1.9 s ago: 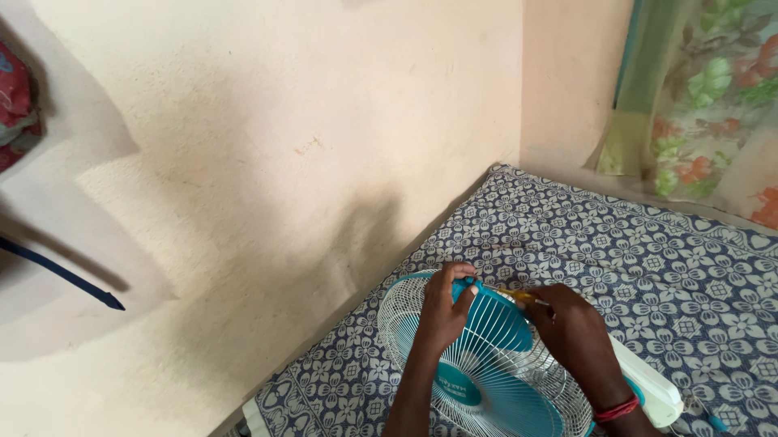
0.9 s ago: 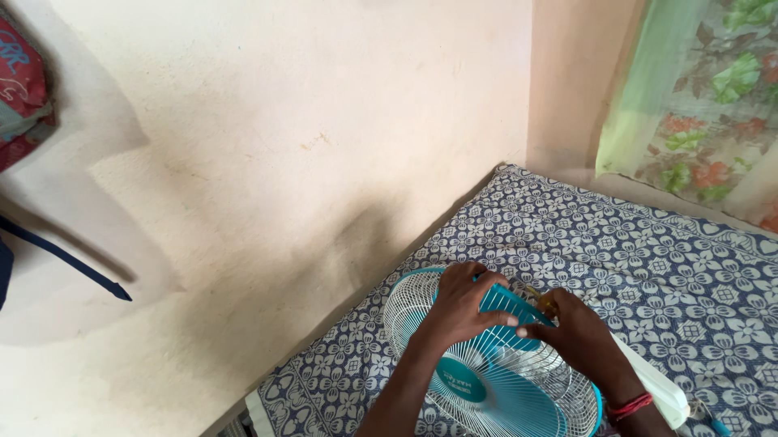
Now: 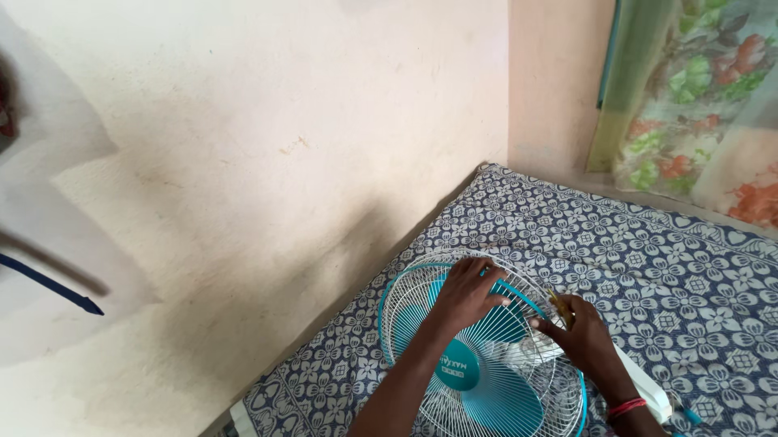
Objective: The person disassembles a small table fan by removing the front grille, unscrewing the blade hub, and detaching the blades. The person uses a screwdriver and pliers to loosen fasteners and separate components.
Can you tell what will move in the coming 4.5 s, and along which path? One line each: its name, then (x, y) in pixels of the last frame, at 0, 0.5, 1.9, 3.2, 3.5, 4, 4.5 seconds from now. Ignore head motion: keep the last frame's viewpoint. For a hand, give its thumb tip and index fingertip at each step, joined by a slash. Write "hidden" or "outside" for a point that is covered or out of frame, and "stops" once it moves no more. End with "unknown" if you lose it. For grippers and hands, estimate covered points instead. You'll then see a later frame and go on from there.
white wire front grille with teal badge: (459, 362) (451, 367) (726, 187) (693, 286) (717, 304) stops
teal plastic grille ring: (486, 350) (481, 354) (760, 282) (711, 309) (711, 337) (687, 319) (687, 319)
small yellow screwdriver: (560, 307) (543, 303) outside (667, 305) (689, 347) (690, 321) (545, 290)
teal three-blade fan propeller: (479, 358) (470, 340) stops
white fan body with rear grille: (540, 353) (541, 337) stops
left hand: (508, 305)/(502, 276) (485, 296)/(486, 287) (743, 182)/(775, 145) (576, 260)/(578, 255) (596, 283)/(597, 284) (703, 319)/(674, 284) (455, 316)/(447, 305)
right hand: (531, 325)/(559, 305) (528, 312)/(534, 327) outside (687, 312)/(683, 312) (702, 355)/(698, 351) (681, 331)/(679, 329) (543, 297)/(533, 306)

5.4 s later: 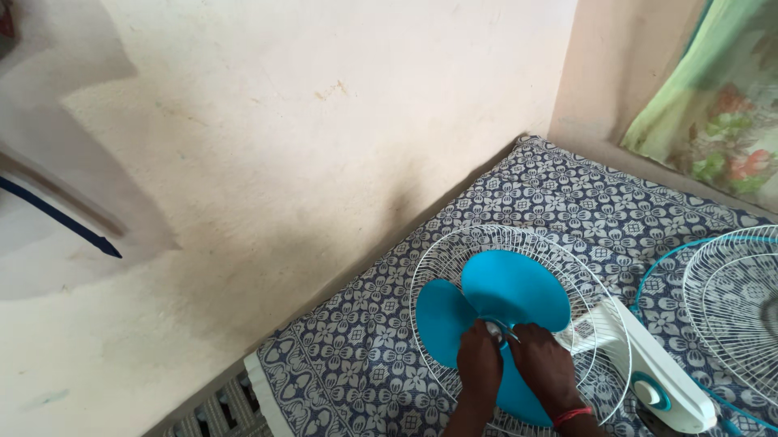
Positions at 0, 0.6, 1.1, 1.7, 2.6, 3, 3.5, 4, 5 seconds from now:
small yellow screwdriver: (517, 340) (507, 338) (504, 335) (505, 341) (517, 334) (494, 322) (478, 307) (461, 280) hidden
left hand: (494, 335)/(485, 333) (493, 330)/(480, 336) (490, 328)/(481, 338) (490, 340)/(481, 340) (466, 326)/(464, 325) (464, 310)/(475, 315) (472, 302)/(478, 305) (464, 281)/(461, 274) (483, 311)/(479, 311)
right hand: (510, 339)/(517, 335) (513, 343)/(518, 345) (510, 341)/(514, 343) (510, 347)/(509, 340) (513, 337)/(515, 328) (502, 337)/(496, 320) (493, 324)/(482, 301) (496, 345)/(483, 328) (490, 346)/(492, 340)

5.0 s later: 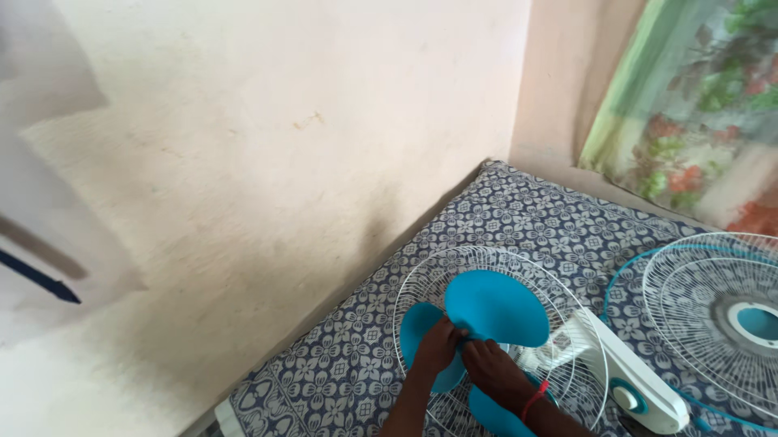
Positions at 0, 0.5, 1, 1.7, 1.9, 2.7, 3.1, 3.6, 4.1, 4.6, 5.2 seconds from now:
teal three-blade fan propeller: (474, 345) (473, 349) (472, 347) (476, 348) (474, 348) (471, 346) (497, 346) (512, 354) stops
white blade hub nut: hidden hidden hidden (476, 350) (473, 347) (470, 346) (496, 346) (511, 355) stops
left hand: (463, 330)/(460, 331) (463, 327)/(462, 329) (464, 325)/(463, 318) (478, 352)/(467, 356) (479, 351)/(466, 354) (473, 349)/(471, 357) (500, 346)/(492, 356) (511, 353)/(515, 376) (484, 338)/(476, 347) (483, 339)/(475, 336) (481, 340)/(478, 347)
right hand: (473, 365)/(474, 359) (474, 361)/(472, 352) (479, 361)/(473, 342) (510, 375)/(519, 372) (512, 375)/(516, 375) (506, 376)/(511, 381) (543, 366)/(540, 362) (551, 358)/(554, 352) (550, 366)/(556, 353) (518, 391)/(522, 389) (517, 397)/(517, 391)

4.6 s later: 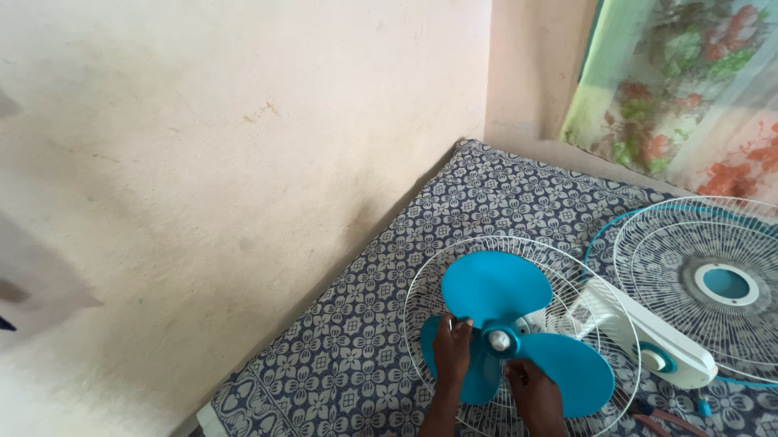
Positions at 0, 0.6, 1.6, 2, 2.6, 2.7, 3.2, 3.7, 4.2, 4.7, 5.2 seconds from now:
small yellow screwdriver: (451, 324) (453, 329) (459, 327) (469, 317) (469, 311) (470, 310) (471, 294) (469, 298) (466, 302) (460, 302) (454, 305)
left hand: (468, 321)/(462, 318) (467, 322)/(465, 329) (474, 319)/(473, 323) (480, 314)/(478, 317) (487, 308)/(481, 311) (489, 308)/(481, 312) (497, 296)/(486, 292) (491, 295)/(483, 294) (487, 298)/(483, 298) (481, 300)/(478, 297) (476, 304)/(473, 315)
right hand: (507, 368)/(511, 366) (506, 373)/(507, 368) (506, 370)/(510, 356) (503, 373)/(510, 349) (510, 358)/(515, 345) (508, 354)/(516, 343) (506, 347)/(506, 337) (496, 338)/(513, 356) (500, 333)/(509, 354) (500, 331)/(506, 351) (622, 431)/(615, 419)

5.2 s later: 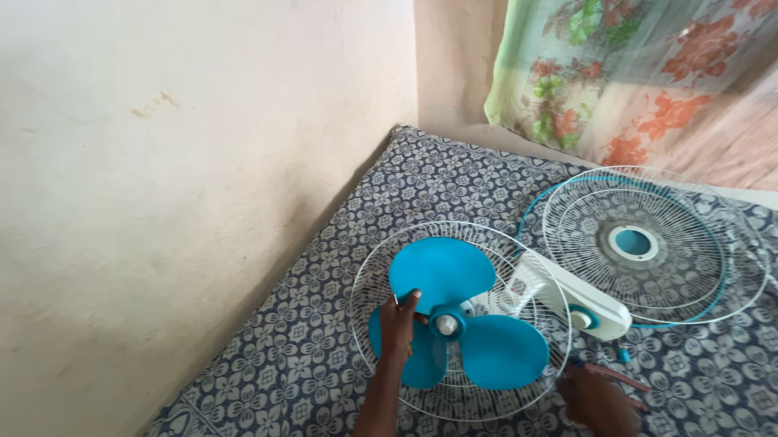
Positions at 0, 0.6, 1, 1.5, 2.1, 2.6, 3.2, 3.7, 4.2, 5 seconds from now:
small yellow screwdriver: (396, 300) (469, 342) (509, 384) (444, 387) (436, 380) (429, 372) hidden hidden hidden hidden
red-handled pliers: (598, 374) (610, 382) (629, 374) (462, 364) (448, 364) (441, 359) (445, 363) (443, 366) (440, 363) (442, 359)
left hand: (417, 296)/(416, 307) (489, 333)/(480, 339) (534, 381)/(534, 390) (464, 383)/(463, 382) (448, 376)/(450, 383) (442, 370)/(439, 375) (439, 346)/(429, 356) (447, 256)/(434, 242) (436, 254)/(424, 244) (433, 254)/(422, 244)
right hand: (558, 394)/(552, 384) (574, 380)/(592, 375) (646, 375)/(634, 377) (479, 373)/(472, 364) (459, 369)/(454, 358) (452, 359)/(446, 363) (455, 363)/(443, 371) (443, 361)/(434, 372) (446, 356)/(430, 363) (449, 363)/(428, 350)

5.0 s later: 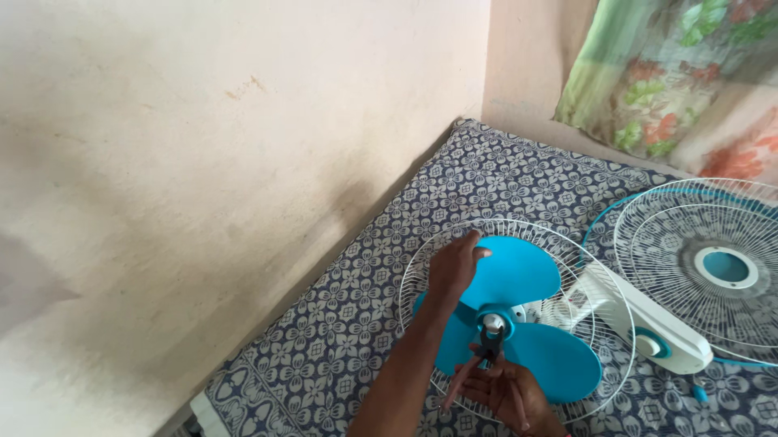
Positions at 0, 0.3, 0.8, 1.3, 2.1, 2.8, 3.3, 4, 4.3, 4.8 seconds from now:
small yellow screwdriver: hidden hidden hidden hidden (727, 405) (657, 420) (518, 355) (502, 338) (494, 330) (484, 338)
teal three-blade fan propeller: (494, 322) (489, 323) (497, 327) (503, 328) (507, 334) (507, 334) (507, 334) (504, 325) stops
white blade hub nut: (492, 323) (488, 325) (496, 328) (506, 335) (506, 335) (506, 335) (506, 335) (504, 330) stops
red-handled pliers: (487, 361) (483, 362) (490, 360) (537, 391) (775, 400) (713, 409) (692, 405) stops
left hand: (487, 252)/(476, 240) (483, 250)/(470, 239) (447, 257)/(430, 246) (480, 303)/(465, 308) (741, 400)/(763, 410) (680, 432)/(702, 433) (521, 357)/(522, 352) (507, 332)/(501, 321) (496, 327)/(494, 323) (483, 329)/(489, 322)
right hand: (493, 366)/(471, 349) (489, 371)/(467, 350) (495, 373)/(480, 341) (532, 399)/(523, 376) (724, 395)/(732, 384) (673, 414)/(691, 400) (540, 364)/(547, 347) (521, 325)/(513, 308) (512, 335)/(503, 320) (517, 346)/(512, 328)

